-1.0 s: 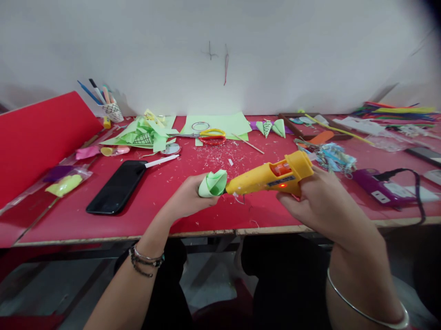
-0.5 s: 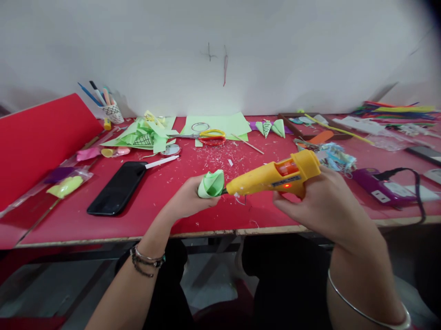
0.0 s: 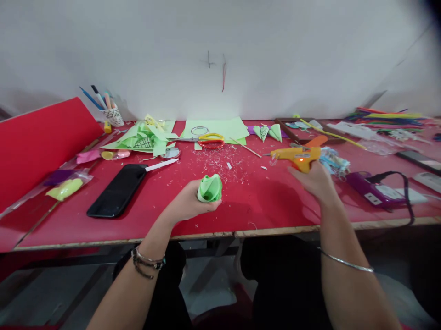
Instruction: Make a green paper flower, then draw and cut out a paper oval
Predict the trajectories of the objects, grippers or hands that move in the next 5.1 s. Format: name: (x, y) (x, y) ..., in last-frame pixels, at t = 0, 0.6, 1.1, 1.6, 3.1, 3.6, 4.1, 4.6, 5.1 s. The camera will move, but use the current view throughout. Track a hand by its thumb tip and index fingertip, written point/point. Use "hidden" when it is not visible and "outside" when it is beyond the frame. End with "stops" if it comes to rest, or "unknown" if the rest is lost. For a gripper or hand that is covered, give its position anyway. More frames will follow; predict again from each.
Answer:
yellow hot glue gun: (300, 156) (290, 166) (293, 169) stops
green paper cone flower: (210, 189) (217, 190) (219, 195) (216, 195) (212, 166) (220, 161) (219, 160) stops
left hand: (219, 201)/(211, 200) (226, 203)/(218, 193) (225, 207)/(218, 199) (222, 207)/(218, 199) (221, 180)/(222, 182) (221, 180)/(219, 178) (219, 178)/(215, 175) (220, 182)/(212, 185) (219, 183)/(214, 180)
right hand: (290, 167)/(297, 167) (276, 170)/(276, 164) (233, 193)/(228, 189) (230, 192)/(224, 193) (216, 192)/(210, 179) (217, 186)/(210, 184) (215, 184)/(208, 188) (213, 188)/(208, 189) (217, 186)/(212, 191)

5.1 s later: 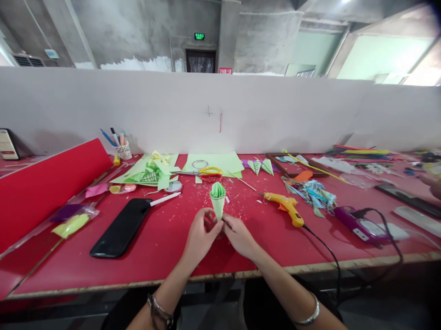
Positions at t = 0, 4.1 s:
green paper cone flower: (218, 200) (246, 163)
left hand: (221, 221)/(215, 216) (232, 252)/(233, 258)
right hand: (219, 223)/(214, 228) (234, 167)/(236, 166)

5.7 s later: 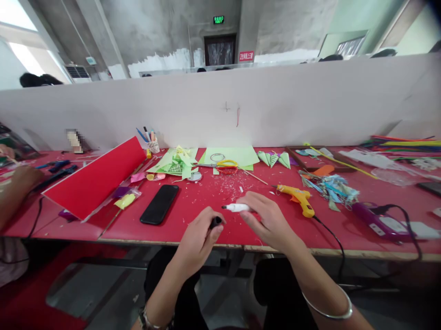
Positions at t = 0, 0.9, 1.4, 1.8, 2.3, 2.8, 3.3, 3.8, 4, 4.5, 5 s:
white marker pen: (238, 208) (232, 239) (226, 244) (231, 246) (228, 237) (222, 238) (242, 226) (241, 227) (241, 228) (240, 229) (231, 213)
black marker cap: (216, 221) (214, 243) hidden hidden hidden hidden (231, 221) (230, 223) (230, 223) (230, 224) (223, 209)
left hand: (219, 223)/(224, 224) (225, 244)/(214, 254) (215, 236)/(210, 259) (220, 232)/(219, 256) (218, 226)/(226, 231) (211, 226)/(214, 213) (152, 214)/(146, 204) (153, 215)/(146, 204) (153, 215)/(146, 203) (153, 215)/(145, 203) (149, 203)/(145, 196)
right hand: (238, 210)/(235, 211) (226, 244)/(240, 240) (218, 248)/(232, 243) (222, 246)/(233, 242) (231, 234)/(233, 235) (218, 238)/(220, 236) (232, 225)/(229, 225) (231, 226)/(228, 226) (231, 227)/(228, 227) (231, 227)/(228, 227) (225, 211)/(222, 211)

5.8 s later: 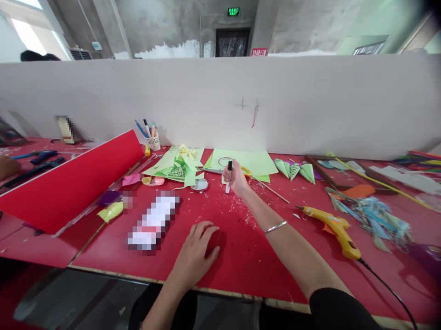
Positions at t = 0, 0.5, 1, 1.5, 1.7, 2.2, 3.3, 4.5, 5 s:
white marker pen: (228, 182) (230, 183) (228, 184) (229, 184) (229, 185) (233, 186) (214, 177) stops
black marker cap: (230, 166) (232, 168) (226, 171) (230, 170) (230, 170) (238, 170) (203, 170) (203, 170) hidden
light green paper sheet: (243, 162) (243, 162) (243, 162) (243, 162) (243, 162) (243, 162) hidden (269, 131) (287, 124)
thin metal ring: (226, 162) (226, 162) (226, 162) (226, 162) (226, 162) (226, 162) (226, 162) (247, 154) (252, 161)
left hand: (213, 245)/(219, 230) (214, 247)/(221, 234) (214, 246)/(221, 235) (215, 246)/(221, 235) (215, 247)/(221, 236) (214, 245)/(221, 236) (213, 246)/(220, 236) (212, 244)/(220, 235) (212, 235)/(209, 216)

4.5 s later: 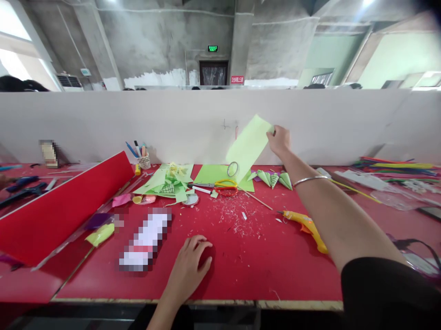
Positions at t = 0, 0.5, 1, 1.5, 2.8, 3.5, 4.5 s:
white marker pen: (203, 190) (203, 190) (203, 190) (203, 190) (199, 188) (277, 309) hidden
black marker cap: (192, 186) hidden hidden hidden hidden (232, 302) hidden
light green paper sheet: (248, 148) (260, 145) (233, 225) (229, 247) (227, 254) (240, 260) (240, 260)
left hand: (205, 257)/(212, 248) (204, 248)/(201, 230) (231, 300)/(229, 257) (185, 295)/(207, 271) (182, 304)/(194, 261) (238, 312)/(235, 294) outside
right hand: (269, 134)/(268, 137) (278, 127)/(271, 126) unknown

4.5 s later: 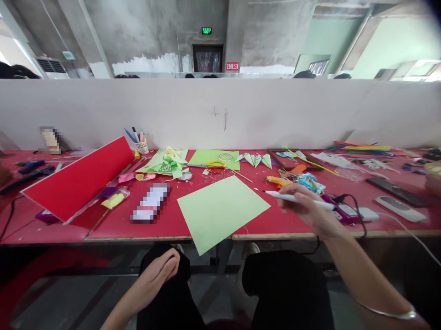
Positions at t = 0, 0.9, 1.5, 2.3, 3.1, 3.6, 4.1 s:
white marker pen: (298, 199) (207, 184) (207, 195) (210, 199) (210, 199) (215, 195) (220, 192)
left hand: (178, 255)/(174, 272) (188, 206)/(189, 203) (185, 208)/(188, 199) stops
right hand: (292, 193)/(283, 194) (210, 184)/(208, 187) (212, 194)/(210, 198) (213, 197)/(211, 201) (212, 197)/(208, 199) (214, 194)/(212, 195) (217, 192)/(215, 190)

